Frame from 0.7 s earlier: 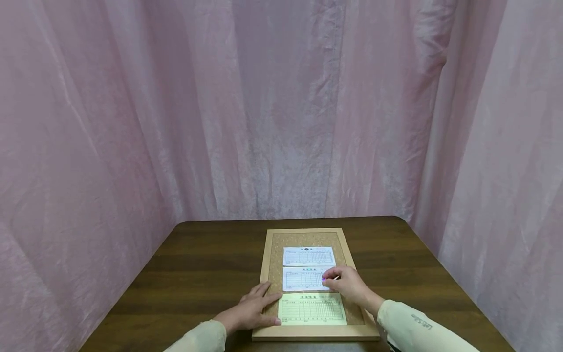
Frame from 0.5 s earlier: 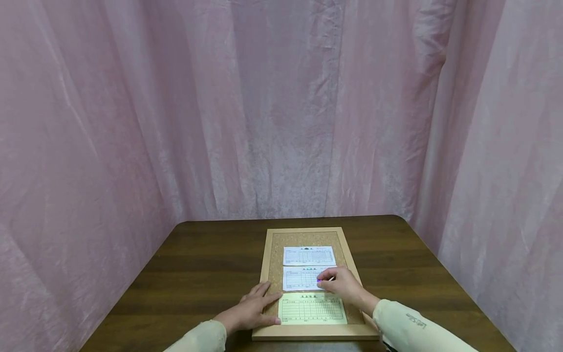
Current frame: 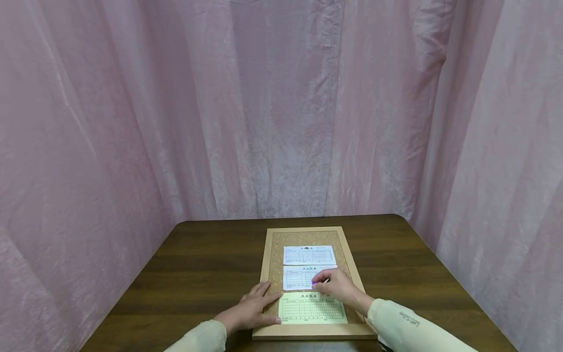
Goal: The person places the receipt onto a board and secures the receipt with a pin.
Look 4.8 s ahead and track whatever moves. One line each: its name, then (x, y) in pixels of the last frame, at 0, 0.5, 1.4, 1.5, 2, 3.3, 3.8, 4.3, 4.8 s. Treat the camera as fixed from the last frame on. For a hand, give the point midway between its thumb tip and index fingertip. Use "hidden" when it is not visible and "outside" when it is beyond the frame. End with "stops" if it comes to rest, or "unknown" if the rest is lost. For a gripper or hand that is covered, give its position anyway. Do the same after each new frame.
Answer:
purple push pin: (314, 284) (311, 289) (310, 293) stops
right hand: (309, 284) (307, 289) (305, 294) stops

